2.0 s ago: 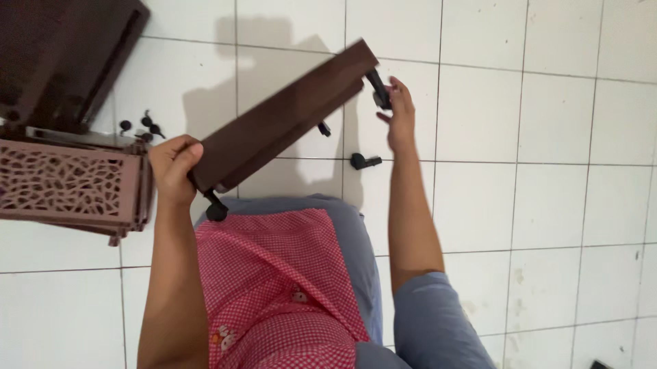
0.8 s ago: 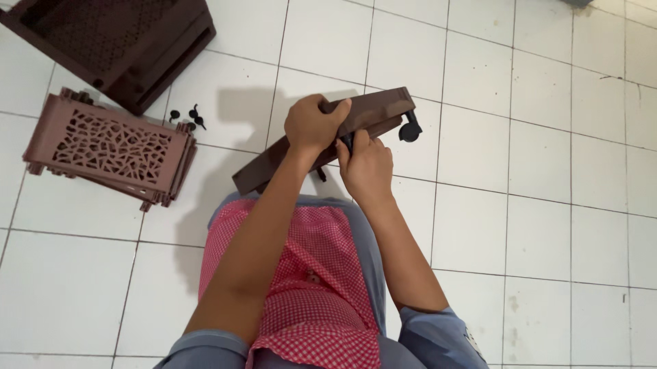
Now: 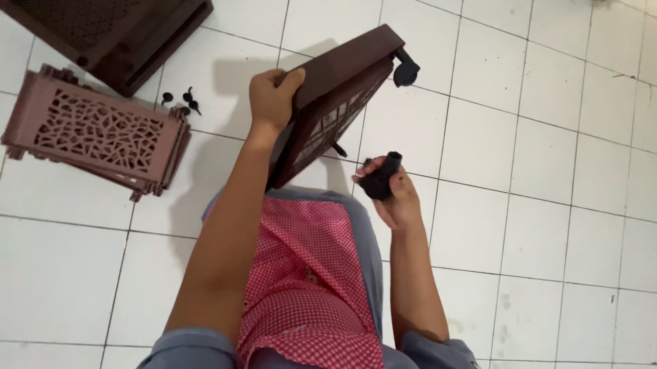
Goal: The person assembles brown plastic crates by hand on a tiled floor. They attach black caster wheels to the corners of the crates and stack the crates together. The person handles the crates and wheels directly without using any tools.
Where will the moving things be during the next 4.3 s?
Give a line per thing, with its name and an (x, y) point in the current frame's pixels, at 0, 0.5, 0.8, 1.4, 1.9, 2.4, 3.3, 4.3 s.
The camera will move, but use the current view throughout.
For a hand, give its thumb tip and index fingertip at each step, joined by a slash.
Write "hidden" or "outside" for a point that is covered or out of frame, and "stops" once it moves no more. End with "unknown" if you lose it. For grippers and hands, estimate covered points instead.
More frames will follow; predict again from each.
brown perforated plastic crate: (331, 103) (332, 107) (336, 102) (334, 106) (337, 120) (356, 133) (340, 140) (296, 101)
black caster wheel: (379, 179) (404, 153) (379, 190) (376, 168) stops
black caster wheel: (406, 71) (395, 82) (394, 88) (397, 91) (422, 132) (339, 153) (325, 170) (358, 193)
black caster wheel: (340, 150) (349, 146) (359, 134) (358, 140) (378, 139) (448, 119) (421, 125) (375, 50)
left hand: (301, 66)/(296, 82) (293, 88)/(288, 106) (290, 91)/(288, 110) (284, 101)/(283, 111) (243, 142)/(255, 132) (339, 111)/(321, 116) (328, 109)/(319, 118) (255, 76)/(253, 88)
right hand: (398, 172)/(375, 158) (409, 158)/(398, 149) (384, 187)/(381, 191) (396, 149)/(391, 142) (443, 112)/(415, 118) (331, 150)/(344, 147) (328, 143)/(320, 150) (370, 176)/(351, 184)

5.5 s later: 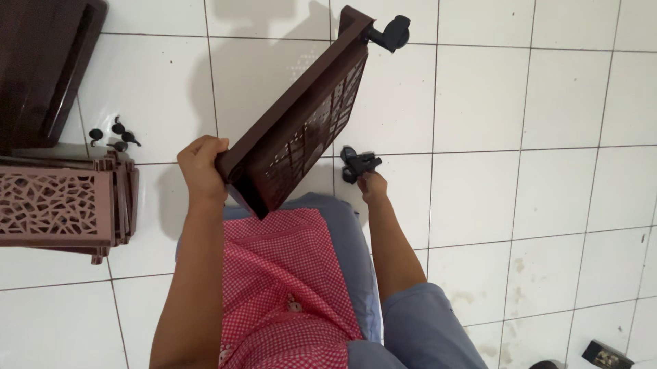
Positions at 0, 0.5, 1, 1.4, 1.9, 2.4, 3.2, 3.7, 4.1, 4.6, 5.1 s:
brown perforated plastic crate: (298, 118) (289, 153) (282, 220) (249, 222) (256, 233) (232, 152) (297, 122) (301, 84) (303, 85) (271, 112) (271, 112)
black caster wheel: (392, 34) (431, 115) (343, 171) (290, 216) (294, 209) (302, 236) (375, 164) (377, 158) (378, 155) hidden hidden
left hand: (222, 143)/(224, 155) (179, 186)/(187, 180) (224, 180)/(232, 174) (274, 156)/(265, 154) (284, 160)/(278, 166) (210, 98)/(218, 98) (301, 154)/(291, 142) (299, 176)/(290, 161) (294, 173)/(296, 161) (284, 147)/(311, 135) (159, 257)/(220, 218)
right hand: (365, 168)/(365, 166) (472, 120)/(420, 109) (326, 172)/(324, 159) (283, 234)/(272, 196) (298, 178)/(279, 202) (305, 221)/(294, 223) (383, 167)/(377, 158) (375, 161)/(376, 162) (372, 159)/(374, 163) (364, 156)/(347, 150) (377, 217)/(323, 191)

